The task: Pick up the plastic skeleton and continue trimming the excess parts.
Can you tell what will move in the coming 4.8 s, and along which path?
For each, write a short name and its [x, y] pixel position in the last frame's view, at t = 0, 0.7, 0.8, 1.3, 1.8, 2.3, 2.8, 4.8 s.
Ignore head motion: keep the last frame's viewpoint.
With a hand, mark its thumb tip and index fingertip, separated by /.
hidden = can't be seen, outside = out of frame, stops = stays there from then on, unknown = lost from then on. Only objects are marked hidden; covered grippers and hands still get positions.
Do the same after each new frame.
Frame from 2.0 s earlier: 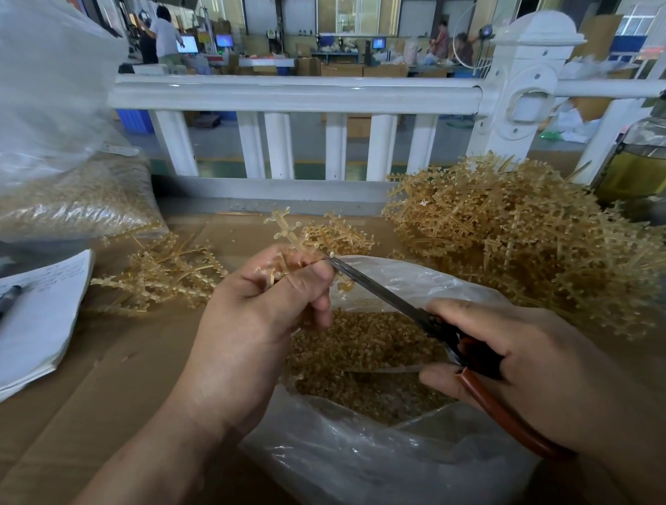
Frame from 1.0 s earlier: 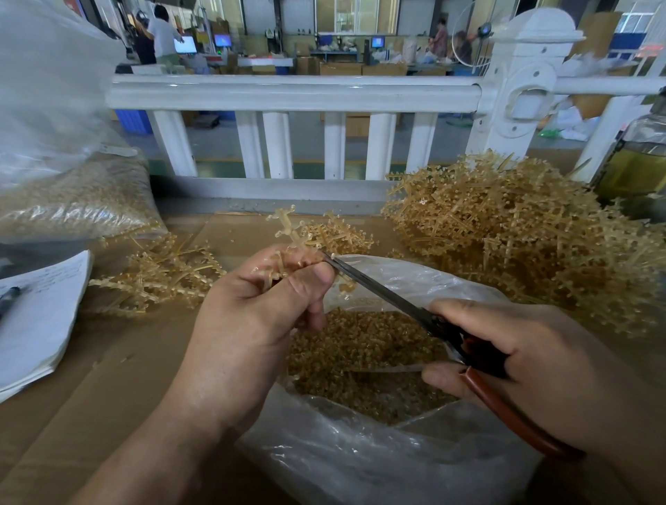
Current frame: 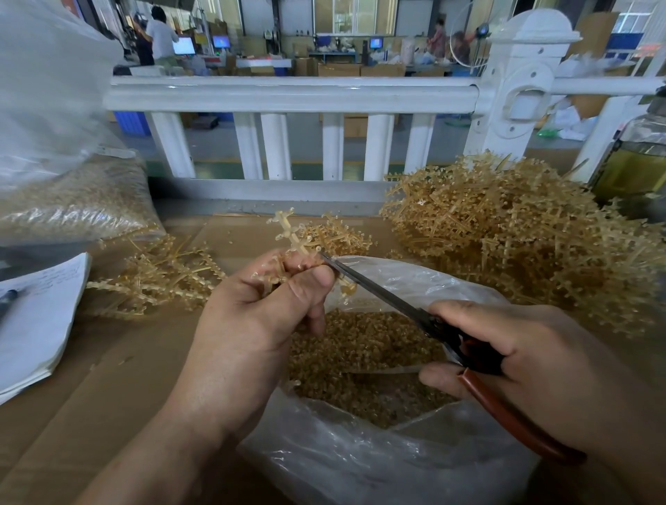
amber branched plastic skeleton: [308, 261] [305, 258] [305, 261] [315, 274] [322, 281] [321, 282] [322, 281] hidden
left hand: [327, 277]/[318, 307] [321, 264]/[315, 299] [321, 256]/[316, 286] [317, 268]/[320, 275] [325, 274]/[324, 277] [322, 268]/[322, 280] [322, 268]/[324, 280] unknown
right hand: [423, 380]/[417, 322] [420, 373]/[423, 337] [420, 373]/[417, 330] [425, 370]/[415, 309] [424, 370]/[415, 309] [417, 372]/[412, 313] [413, 370]/[411, 323] unknown

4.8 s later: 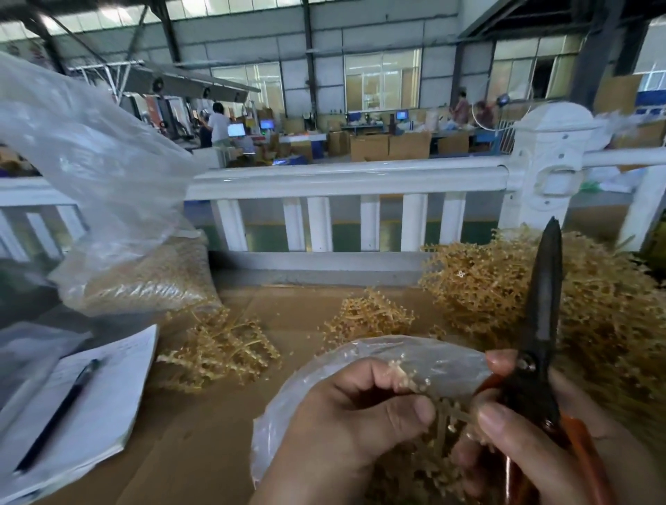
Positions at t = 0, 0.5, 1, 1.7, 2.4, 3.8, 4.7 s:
amber branched plastic skeleton: hidden hidden [371, 395] [381, 412] [394, 418] [396, 425] [393, 425]

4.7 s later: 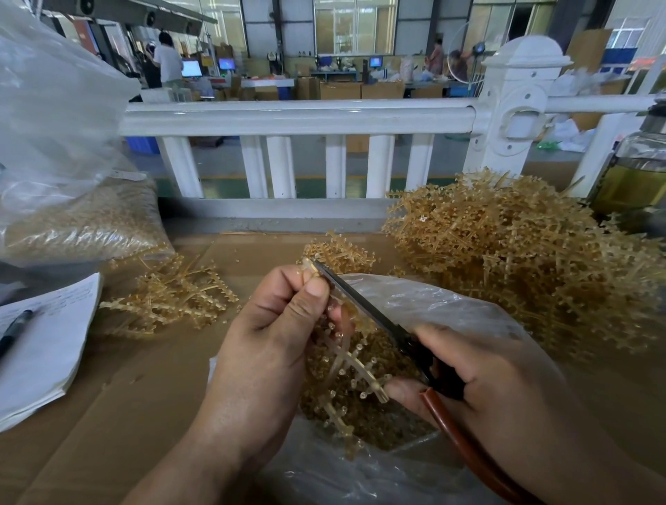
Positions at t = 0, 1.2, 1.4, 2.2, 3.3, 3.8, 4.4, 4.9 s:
red-handled scissors: [420, 355] [423, 355] [424, 351] [425, 353] [428, 351] [460, 322] [519, 291] [492, 296]
amber branched plastic skeleton: [342, 346] [348, 348] [353, 349] [351, 349] [352, 348] [392, 367] [431, 305] [411, 312]
left hand: [321, 284]/[326, 313] [333, 289]/[335, 315] [334, 289]/[335, 314] [336, 290]/[336, 315] [335, 288]/[333, 314] [378, 315]/[374, 338] [412, 343]/[447, 346] [420, 344]/[414, 347]
right hand: [391, 387]/[404, 363] [384, 391]/[390, 354] [391, 388]/[393, 336] [393, 385]/[381, 341] [395, 380]/[398, 358] [428, 339]/[411, 305] [482, 294]/[471, 267] [451, 302]/[446, 275]

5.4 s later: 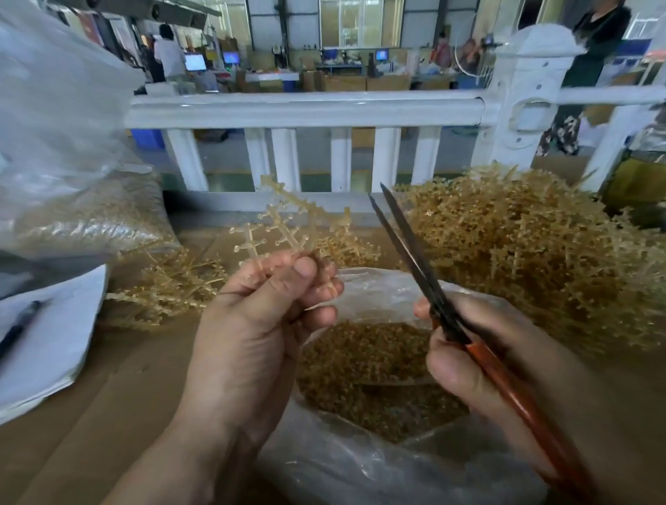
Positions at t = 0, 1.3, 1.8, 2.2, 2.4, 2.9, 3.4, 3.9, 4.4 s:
red-handled scissors: [447, 318] [410, 356] [415, 355] [417, 354] [417, 355] [418, 352] [421, 352] [425, 353] [427, 351]
amber branched plastic skeleton: [300, 234] [272, 239] [276, 237] [278, 240] [276, 241] [276, 241] [286, 243] [292, 246] [295, 245]
left hand: [315, 265]/[311, 257] [295, 264]/[286, 263] [296, 262]/[290, 261] [296, 264]/[290, 261] [296, 264]/[290, 260] [298, 265]/[294, 261] [310, 269]/[302, 266] stops
right hand: [406, 336]/[395, 317] [367, 395]/[373, 343] [372, 388]/[392, 341] [384, 389]/[400, 348] [378, 389]/[395, 350] [371, 393]/[376, 339] [380, 388]/[398, 343] [390, 383]/[408, 348] [395, 378]/[412, 353]

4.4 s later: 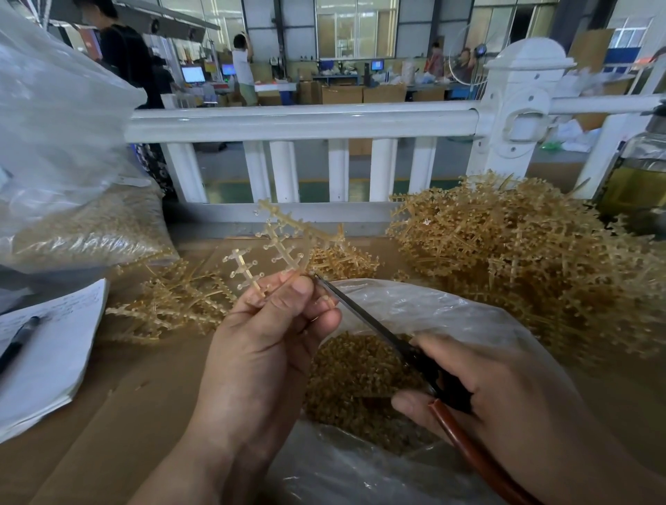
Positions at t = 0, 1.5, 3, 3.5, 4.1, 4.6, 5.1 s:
right hand: [394, 395]/[411, 367] [388, 393]/[401, 368] [395, 392]/[414, 359] [390, 385]/[404, 355] unknown

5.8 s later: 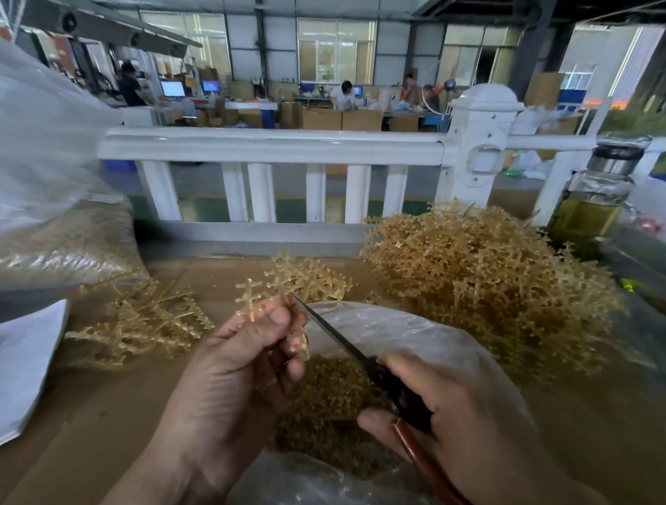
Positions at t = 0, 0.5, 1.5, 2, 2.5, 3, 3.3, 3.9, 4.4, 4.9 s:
amber branched plastic skeleton: [282, 297] [279, 294] [272, 293] [271, 289] [267, 288] [262, 284] [261, 288] stops
left hand: [301, 311]/[296, 305] [290, 309]/[293, 302] [305, 309]/[291, 311] [302, 315]/[291, 307] [280, 309]/[280, 296] [275, 305]/[274, 296] [276, 305]/[271, 297] [290, 317]/[276, 304] [285, 315]/[285, 311] [277, 310]/[280, 301]
right hand: [356, 426]/[370, 377] [354, 430]/[363, 369] [345, 433]/[339, 365] [336, 421]/[339, 351] [348, 421]/[345, 341] [358, 438]/[361, 368] [348, 444]/[353, 362] [351, 431]/[364, 379] [348, 438]/[354, 367] [346, 435]/[364, 383]

